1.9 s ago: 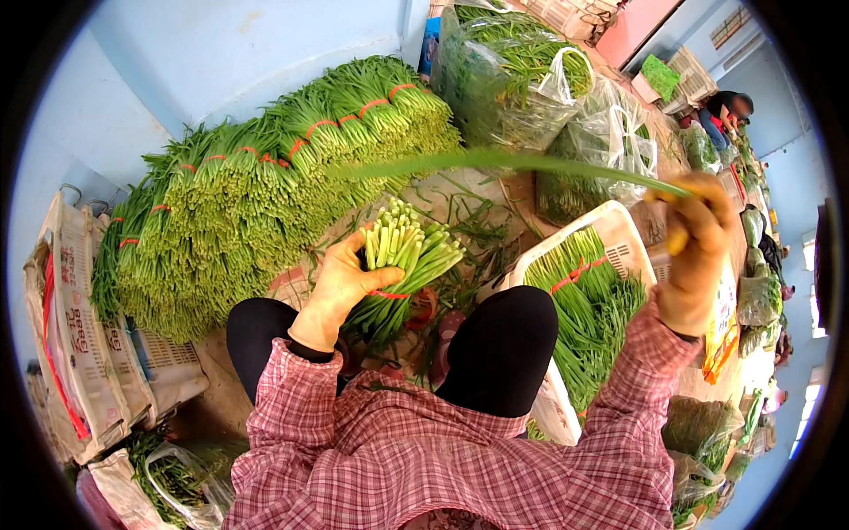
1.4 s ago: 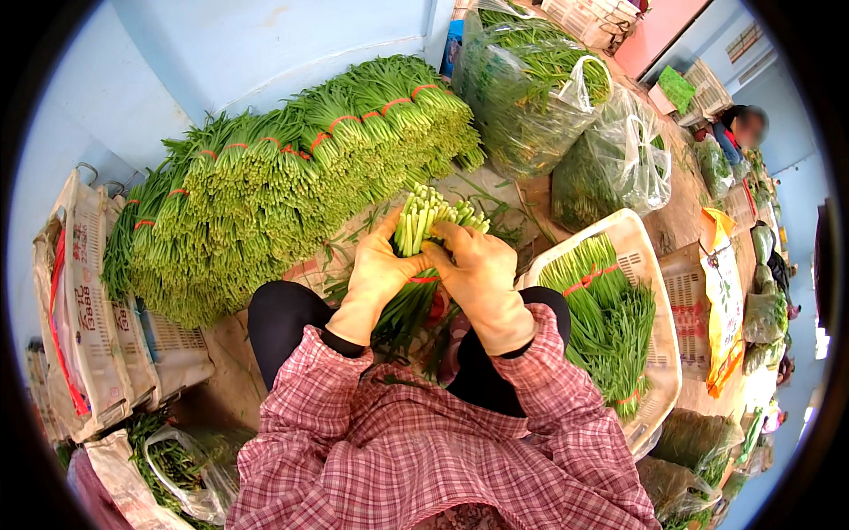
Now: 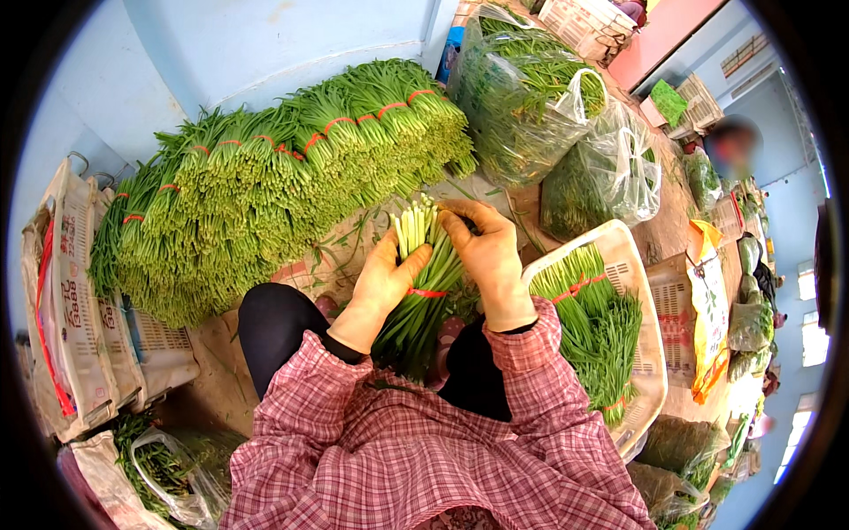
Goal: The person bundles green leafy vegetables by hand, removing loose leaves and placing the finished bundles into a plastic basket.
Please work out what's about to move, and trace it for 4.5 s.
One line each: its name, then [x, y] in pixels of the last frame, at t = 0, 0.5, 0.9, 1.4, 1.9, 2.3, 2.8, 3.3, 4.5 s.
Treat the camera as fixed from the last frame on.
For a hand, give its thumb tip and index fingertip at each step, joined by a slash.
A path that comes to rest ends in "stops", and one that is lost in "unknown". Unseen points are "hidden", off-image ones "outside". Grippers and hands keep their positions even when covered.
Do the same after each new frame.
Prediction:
banded bundle of green chives: [422, 284] [427, 288] [423, 291] [335, 245] [353, 251] [383, 265] [399, 275] [404, 288] [432, 290]
crumpled red rag: hidden hidden hidden [412, 302] [420, 165] [378, 176] [415, 175] [399, 207] [435, 216]
left hand: [428, 248]/[422, 221] [435, 251]/[424, 224] [433, 251]/[421, 226] [318, 217]/[300, 202] [345, 220]/[332, 205] [385, 225]/[374, 208] [411, 235]/[405, 211] [431, 262]/[422, 235] [449, 264]/[445, 227]
right hand: [439, 222]/[447, 201] [444, 225]/[450, 211] [447, 214]/[448, 207] [411, 281]/[422, 277] [435, 174]/[432, 175] [391, 185]/[393, 167] [429, 182]/[427, 173] [407, 201]/[404, 187] [455, 212]/[443, 196]

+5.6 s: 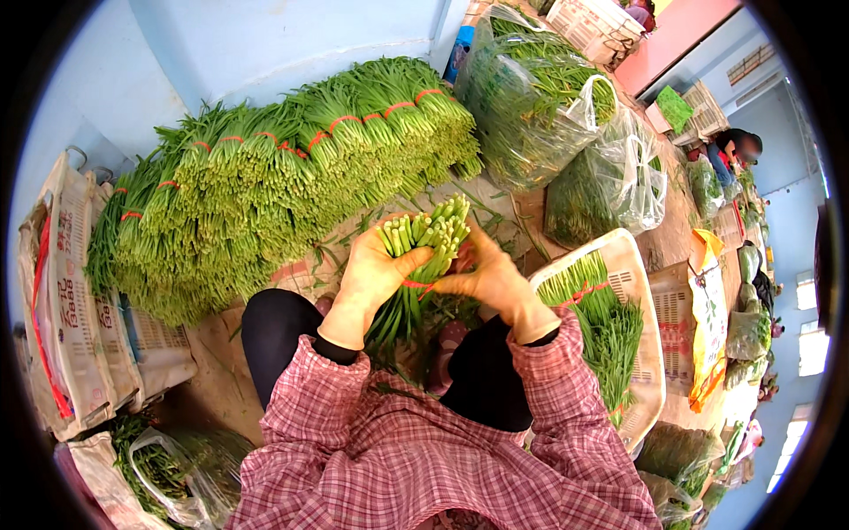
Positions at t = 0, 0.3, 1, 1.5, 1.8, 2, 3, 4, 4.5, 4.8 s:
banded bundle of green chives: [417, 278] [424, 285] [450, 287] [507, 227] [661, 300] [706, 358] [607, 384] [604, 359] stops
left hand: [429, 252]/[419, 218] [427, 244]/[419, 205] [387, 262]/[397, 262] [484, 245]/[489, 227] [616, 300]/[620, 278] [652, 362]/[654, 331] [554, 400]/[588, 378] [618, 310]/[625, 285] [208, 155]/[181, 154] [188, 158]/[181, 160]
right hand: [436, 284]/[455, 219] [436, 265]/[449, 210] [465, 243]/[491, 196] [613, 312]/[618, 271] [628, 352]/[655, 278] [643, 380]/[678, 320] [576, 426]/[590, 407] [596, 388]/[604, 379] [615, 369]/[628, 365] [588, 281]/[596, 260]

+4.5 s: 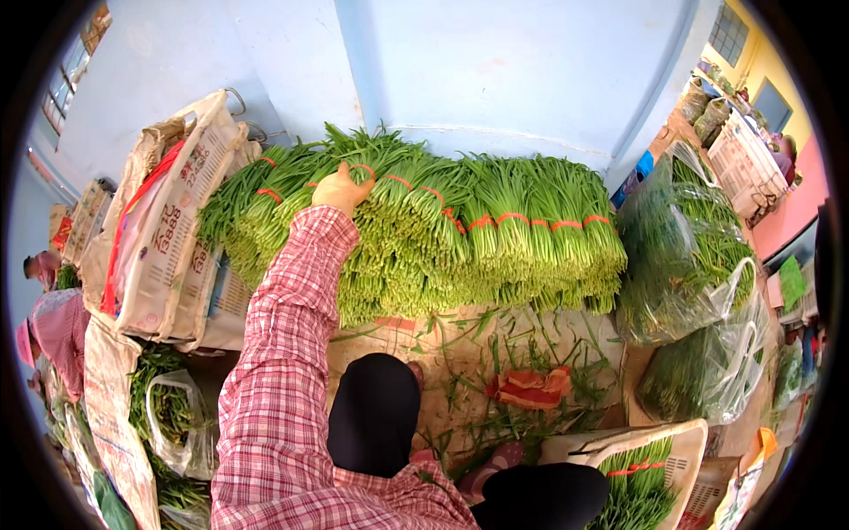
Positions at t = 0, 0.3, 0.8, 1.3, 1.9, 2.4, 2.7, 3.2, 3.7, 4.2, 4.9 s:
banded bundle of green chives: [358, 166] [356, 165] [372, 257] [440, 306] [503, 346] [507, 361] [547, 359] [511, 367] [515, 374] [514, 382] [523, 396]
left hand: [368, 181]/[341, 165] [347, 175]/[339, 171] [377, 339]/[365, 309] [431, 345]/[442, 331] [488, 400]/[499, 373] [499, 402]/[501, 375] [509, 422]/[520, 373] [495, 375]/[495, 363] [502, 379]/[504, 371] [502, 383]/[507, 379] [509, 393]/[513, 388]
right hand: outside [650, 464]/[667, 447] [410, 288]/[382, 299] [502, 363]/[506, 345] [581, 341]/[581, 337] [587, 351]/[604, 335] [517, 391]/[547, 369] [521, 382]/[532, 369] [549, 369]/[561, 352] [614, 329]/[597, 325] [530, 362]/[539, 355]

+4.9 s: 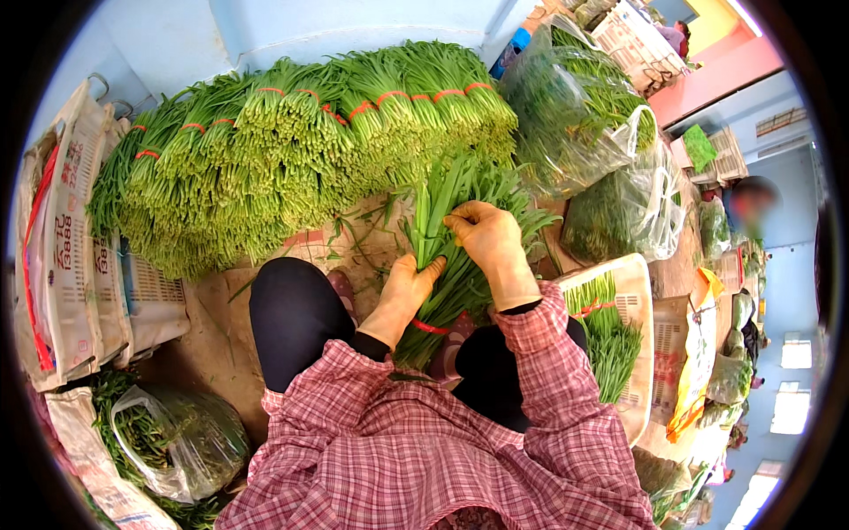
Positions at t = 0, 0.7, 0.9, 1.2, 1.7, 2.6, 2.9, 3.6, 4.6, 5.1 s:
banded bundle of green chives: [454, 262] [454, 269] [452, 266] [439, 254] [438, 231] [452, 238] [447, 241] [568, 215] [607, 375] [607, 375]
left hand: [439, 260]/[440, 256] [448, 268]/[449, 260] [443, 261]/[442, 256] [418, 249]/[416, 246] [411, 247]/[414, 225] [430, 248]/[425, 229] [422, 238]/[417, 229] [509, 195]/[513, 180] [408, 219]/[400, 193] [275, 112]/[247, 105]
right hand: [449, 218]/[456, 211] [438, 201]/[443, 189] [446, 189]/[445, 191] [547, 153]/[532, 157] [413, 266]/[440, 238] [462, 247]/[465, 235] [468, 243]/[467, 234] [545, 275]/[596, 218] [551, 442]/[572, 429] [589, 375]/[609, 352]

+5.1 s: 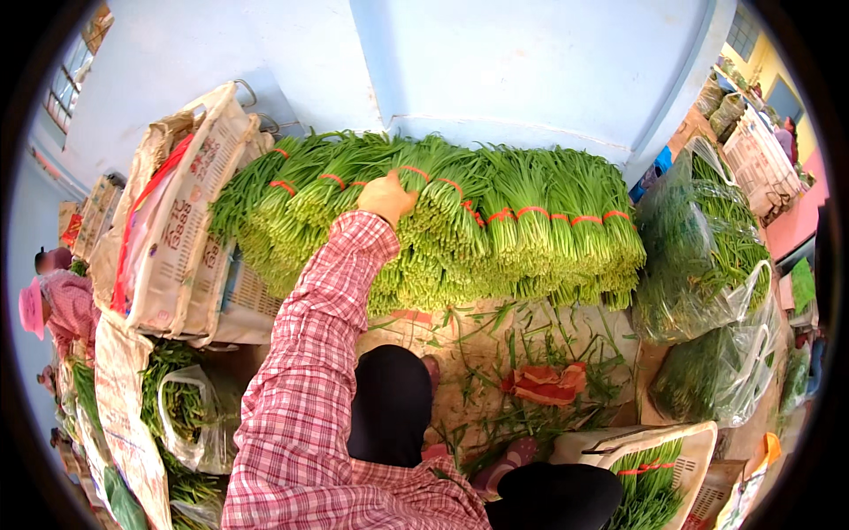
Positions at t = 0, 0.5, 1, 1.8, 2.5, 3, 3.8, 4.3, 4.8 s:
banded bundle of green chives: [413, 172] [412, 194] [559, 349] [539, 375] [542, 389] [551, 396] [564, 414] [554, 393] [548, 394]
short loose chive leaf: hidden hidden hidden hidden hidden hidden [471, 390] [377, 465] [377, 465]
left hand: [416, 192]/[391, 173] [384, 225]/[379, 209] [487, 402]/[479, 336] [527, 377]/[530, 369] [532, 373]/[541, 372] [545, 396]/[544, 385] [547, 418]/[555, 400] [538, 398]/[545, 382] [540, 400]/[545, 386]
right hand: [612, 529]/[642, 513] [584, 418]/[595, 390] [559, 376]/[559, 347] [591, 375]/[601, 356] [571, 426]/[569, 423] [548, 359]/[561, 351] [464, 429]/[471, 423] [568, 401]/[570, 386] [558, 393]/[571, 370]

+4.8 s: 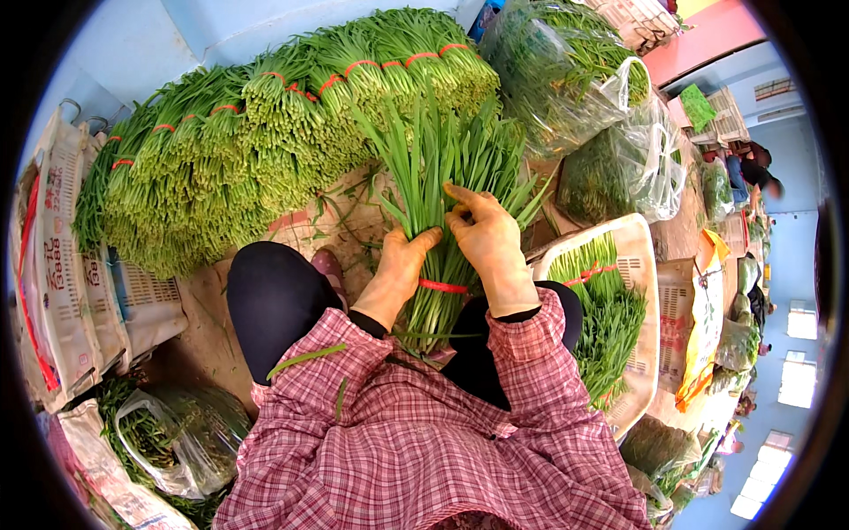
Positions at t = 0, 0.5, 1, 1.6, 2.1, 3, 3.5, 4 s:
banded bundle of green chives: [444, 223] [443, 219] [440, 217] [434, 205] [435, 204] [444, 200] [435, 203] [412, 182]
left hand: [439, 230]/[438, 217] [438, 232]/[441, 216] [435, 234]/[436, 216] [428, 220]/[425, 203] [433, 219]/[425, 207] [392, 195]/[382, 182] [408, 201]/[405, 195] [376, 175]/[360, 166]
right hand: [453, 215]/[455, 187] [449, 205]/[454, 198] [442, 211]/[448, 203] [518, 179]/[532, 171] [452, 196]/[467, 180] [447, 220]/[449, 200] [464, 195]/[464, 185] [426, 223]/[436, 196]

